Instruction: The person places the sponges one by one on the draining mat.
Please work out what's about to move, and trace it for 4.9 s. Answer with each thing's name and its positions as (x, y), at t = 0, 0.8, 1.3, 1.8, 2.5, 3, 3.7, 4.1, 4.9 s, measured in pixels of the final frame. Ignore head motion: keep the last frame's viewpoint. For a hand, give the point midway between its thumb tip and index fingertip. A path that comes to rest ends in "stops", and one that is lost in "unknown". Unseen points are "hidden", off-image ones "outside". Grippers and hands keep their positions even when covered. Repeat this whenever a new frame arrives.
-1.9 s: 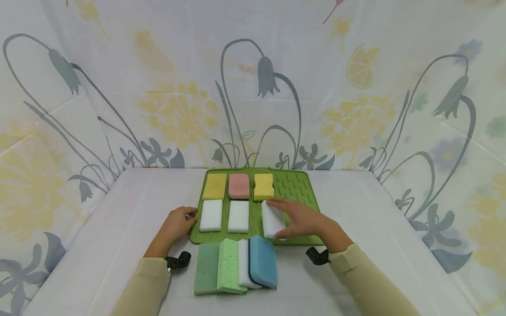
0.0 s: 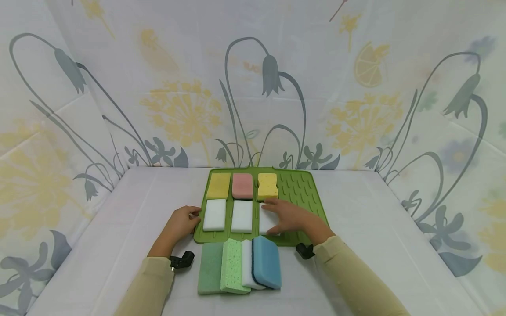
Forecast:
blue sponge: (266, 262) (266, 262) (266, 262) (266, 262) (267, 261) (267, 260) (275, 255) (281, 241) (290, 208)
right hand: (266, 219) (270, 222) (270, 236) (270, 250) (267, 258) (266, 256) (274, 253) (281, 240) (289, 209)

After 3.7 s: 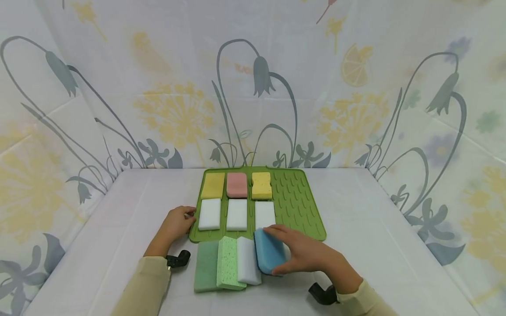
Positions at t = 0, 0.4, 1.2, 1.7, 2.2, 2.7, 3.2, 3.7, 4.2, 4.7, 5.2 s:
blue sponge: (270, 251) (275, 236) (283, 205) (283, 195) (283, 188) (283, 185) stops
right hand: (268, 249) (275, 235) (282, 205) (282, 195) (282, 189) (281, 185) (281, 184) (281, 183) (280, 183) (278, 185) (273, 195)

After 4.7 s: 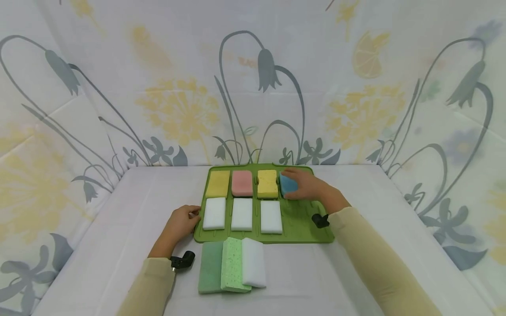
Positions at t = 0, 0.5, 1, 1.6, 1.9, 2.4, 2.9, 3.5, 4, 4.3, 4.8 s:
white sponge: (254, 262) (254, 262) (254, 262) (254, 262) (254, 262) (254, 262) (255, 261) (263, 253) (275, 238) (282, 230) (292, 220)
right hand: (284, 184) (279, 195) (269, 216) (257, 240) (253, 251) (251, 259) (251, 259) (260, 250) (272, 236) (279, 228) (288, 218)

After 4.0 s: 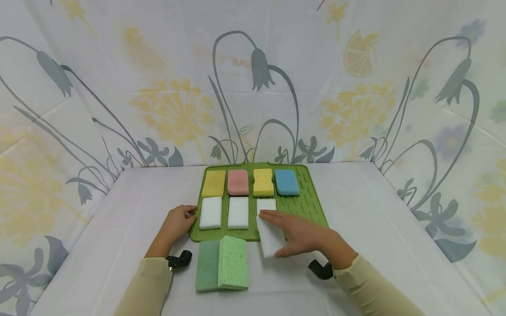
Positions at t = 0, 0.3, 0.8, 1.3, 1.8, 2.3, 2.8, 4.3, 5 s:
white sponge: (270, 235) (277, 227) (287, 217) (292, 214) stops
right hand: (268, 233) (275, 225) (283, 215) (288, 212) (287, 212) (286, 213) (286, 213) (253, 237) (237, 255)

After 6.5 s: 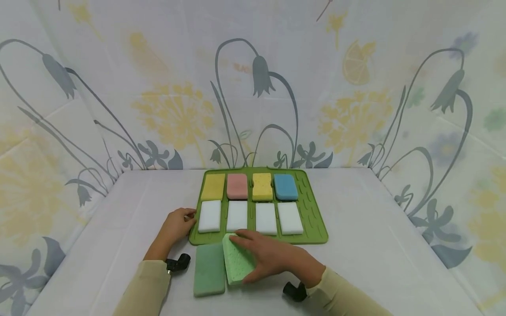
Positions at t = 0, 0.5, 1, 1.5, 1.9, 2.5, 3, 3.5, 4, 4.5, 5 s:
light green speckled sponge: (240, 258) (253, 241) (268, 220) (283, 201) (293, 190) (305, 182) (308, 181) (308, 183) (302, 184) stops
right hand: (237, 257) (252, 241) (267, 221) (281, 202) (291, 191) (303, 183) (307, 181) (307, 184) (300, 184) stops

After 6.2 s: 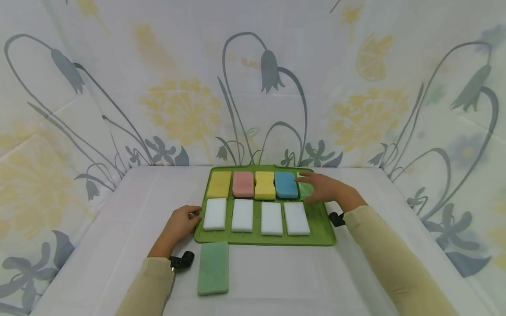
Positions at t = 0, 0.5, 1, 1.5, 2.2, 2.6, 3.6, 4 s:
right hand: (301, 190) (293, 197) (280, 208) (260, 221) (229, 242) (217, 256) (205, 272) (205, 270)

